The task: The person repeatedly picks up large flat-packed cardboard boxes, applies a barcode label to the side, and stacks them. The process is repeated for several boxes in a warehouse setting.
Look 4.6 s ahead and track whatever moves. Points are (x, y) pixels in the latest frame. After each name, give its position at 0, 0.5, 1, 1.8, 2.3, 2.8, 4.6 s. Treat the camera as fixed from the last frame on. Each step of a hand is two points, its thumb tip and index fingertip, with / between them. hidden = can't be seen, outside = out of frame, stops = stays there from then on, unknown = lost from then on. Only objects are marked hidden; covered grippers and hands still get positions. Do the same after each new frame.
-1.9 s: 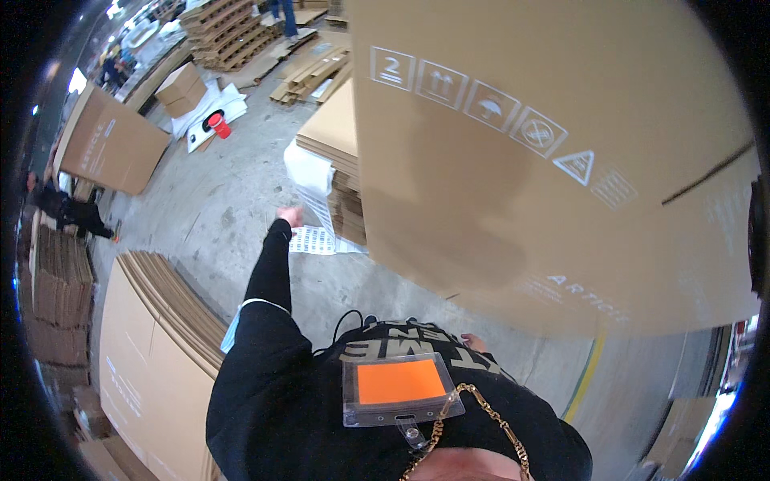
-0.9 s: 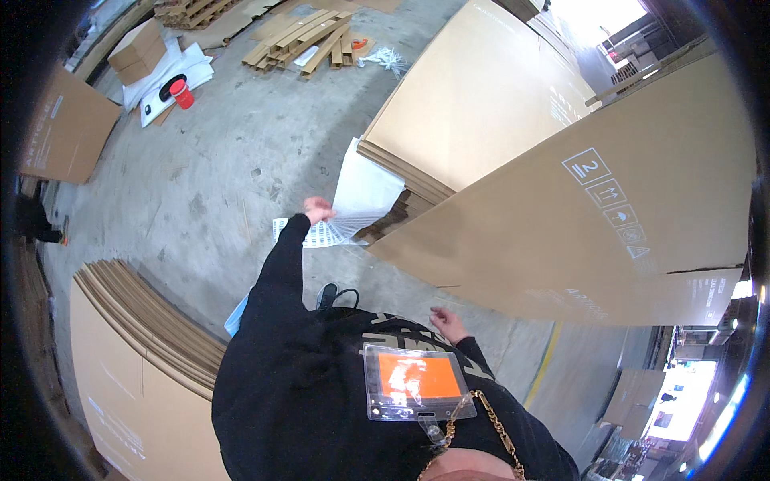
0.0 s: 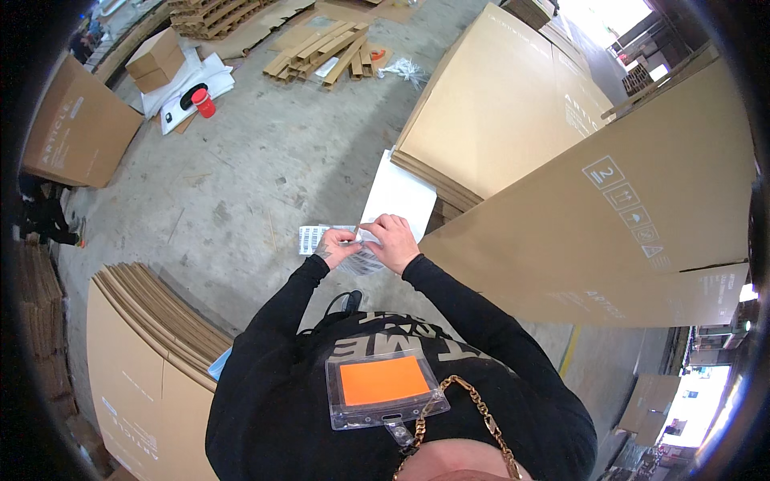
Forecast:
long white strip of barcode labels: (383, 222) (384, 224) (388, 226) (406, 227) (406, 227) (406, 227) hidden
white barcode label: hidden (374, 248) (376, 249) (414, 302) (503, 342) (556, 398) (684, 341)
left hand: (360, 246)/(360, 241) (362, 249)/(361, 242) (362, 253)/(363, 243) (321, 288)/(325, 269) (495, 332)/(500, 322) (555, 390)/(559, 389) (689, 335)/(689, 337)
right hand: (369, 244)/(364, 228) (370, 257)/(368, 252) (372, 253)/(367, 242) (410, 332)/(414, 325) (512, 337)/(504, 336) (563, 399)/(558, 394) (679, 349)/(679, 343)

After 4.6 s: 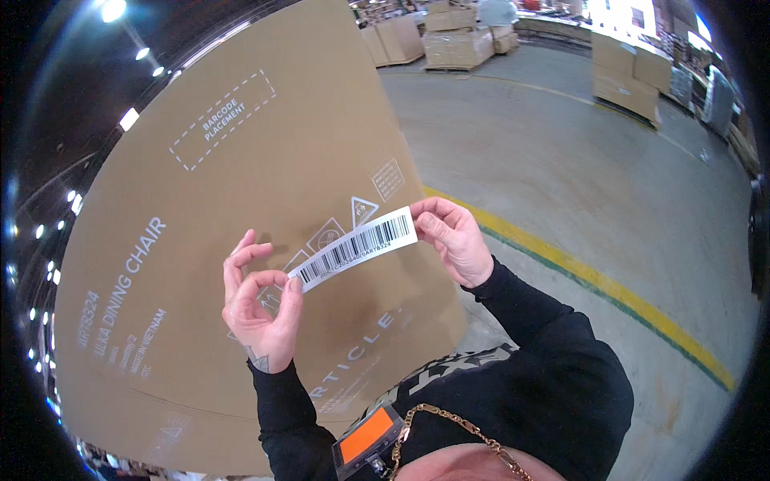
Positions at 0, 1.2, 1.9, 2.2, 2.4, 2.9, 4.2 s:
white barcode label: (354, 248) (210, 137) stops
left hand: (292, 283)/(290, 288) (166, 170)/(153, 184) (169, 158)/(155, 177) (169, 158)/(155, 178) (168, 157)/(154, 177) (168, 158)/(151, 177) (236, 172)/(165, 151)
right hand: (422, 220)/(412, 214) (261, 86)/(276, 83) (266, 74)/(282, 76) (262, 74)/(280, 76) (262, 74)/(280, 76) (263, 76)/(280, 76) (230, 169)/(214, 110)

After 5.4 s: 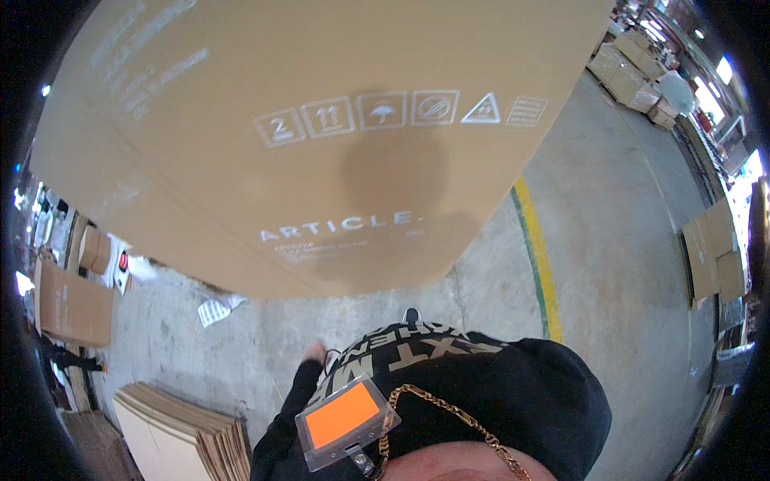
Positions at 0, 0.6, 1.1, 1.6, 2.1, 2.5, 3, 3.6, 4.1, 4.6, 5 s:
long white strip of barcode labels: (219, 307) (219, 307) (219, 307) (219, 307) (201, 269) (213, 282) (194, 294) (194, 281) (212, 289) (229, 302) (229, 302)
white barcode label: hidden hidden hidden hidden hidden hidden hidden (140, 308) (164, 318) (201, 324) (179, 348)
left hand: (330, 355)/(324, 348) (320, 462)/(319, 462) (265, 419)/(270, 424) (182, 323)/(178, 320) (167, 275)/(160, 265) (178, 302)/(178, 299) (157, 315)/(158, 311) (152, 311)/(153, 309) (163, 326)/(156, 306) (166, 309)/(163, 298) (168, 337)/(166, 331)
right hand: (449, 350)/(453, 347) (344, 344)/(344, 339) (331, 323)/(338, 320) (220, 296)/(225, 290) (259, 346)/(268, 341) (221, 344)/(229, 339) (144, 311)/(140, 305) (140, 309)/(139, 307) (168, 332)/(169, 329) (197, 326)/(204, 331) (176, 338)/(183, 343)

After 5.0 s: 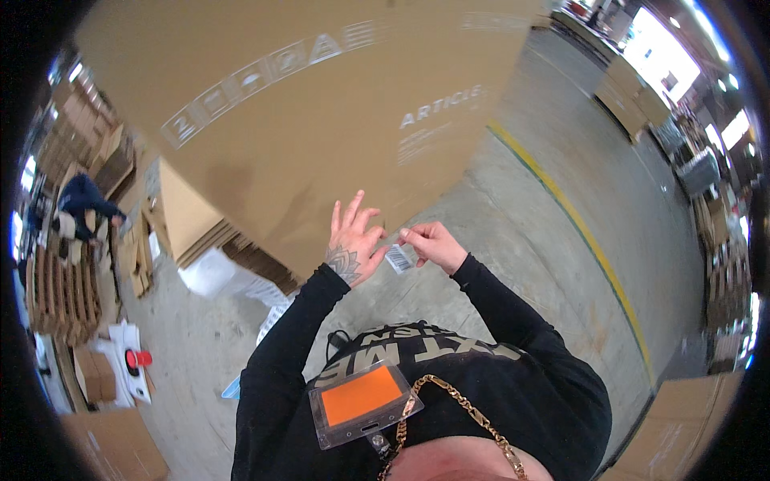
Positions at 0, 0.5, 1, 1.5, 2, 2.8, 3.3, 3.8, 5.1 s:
white barcode label: (401, 256) (582, 227) (612, 150) (595, 101) (548, 84) (499, 83) stops
left hand: (382, 249)/(379, 241) (489, 235)/(490, 233) (533, 160)/(531, 157) (537, 114)/(536, 111) (496, 120)/(491, 119) (455, 125)/(452, 126) (454, 121)/(451, 123) (454, 120)/(451, 122) (450, 126)/(447, 125)
right hand: (403, 231)/(400, 247) (514, 222)/(502, 229) (562, 202)/(558, 202) (557, 146)/(554, 148) (521, 124)/(522, 124) (478, 113)/(479, 112) (476, 111)/(478, 110) (476, 111)/(478, 110) (476, 107)/(472, 111)

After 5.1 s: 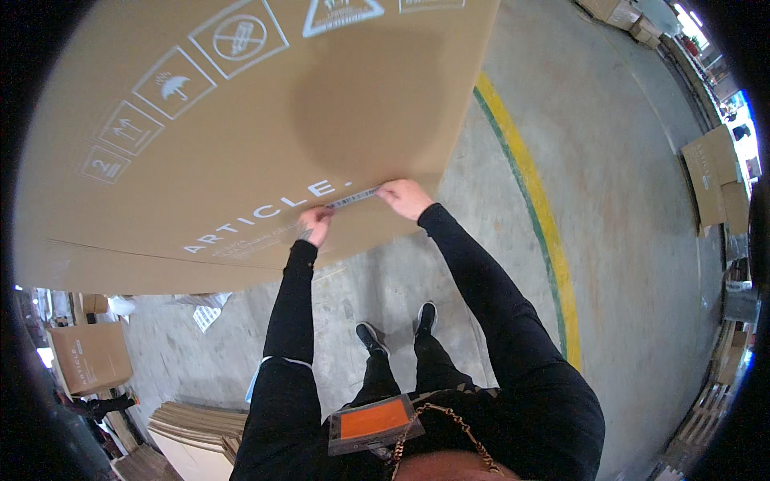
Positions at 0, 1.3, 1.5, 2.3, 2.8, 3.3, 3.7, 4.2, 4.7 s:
large flattened cardboard box: (229, 126) (197, 148) (194, 175) (163, 440) hidden hidden hidden hidden hidden
white barcode label: (353, 198) (318, 420) (318, 420) hidden hidden hidden hidden hidden hidden
left hand: (327, 214)/(329, 208) (336, 400)/(328, 392) (339, 439)/(331, 431) unknown
right hand: (380, 191)/(380, 191) (475, 141)/(492, 125) (516, 194)/(530, 172) (450, 457)/(440, 441) outside (381, 444)/(379, 403) (214, 396)/(232, 271) (201, 408)/(189, 364) unknown

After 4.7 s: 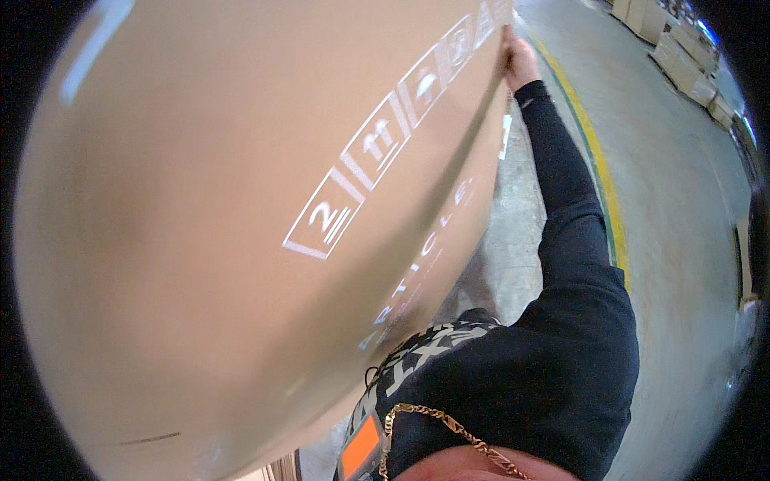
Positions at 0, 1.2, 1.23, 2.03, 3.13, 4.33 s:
large flattened cardboard box: (265, 240) (342, 159) (345, 160) (437, 142) (331, 100) (331, 100)
long white strip of barcode labels: (326, 165) (326, 165) (326, 165) (326, 165) (326, 165) (283, 236)
left hand: outside (122, 189)/(129, 192) (129, 173)/(135, 176) (187, 163)/(191, 160) (270, 363)/(274, 370) (240, 242)/(243, 231)
right hand: (506, 24)/(495, 29) (646, 75)/(638, 85) (663, 96)/(654, 105) (657, 108)/(650, 114) (343, 251)/(350, 247) (309, 345)/(321, 343)

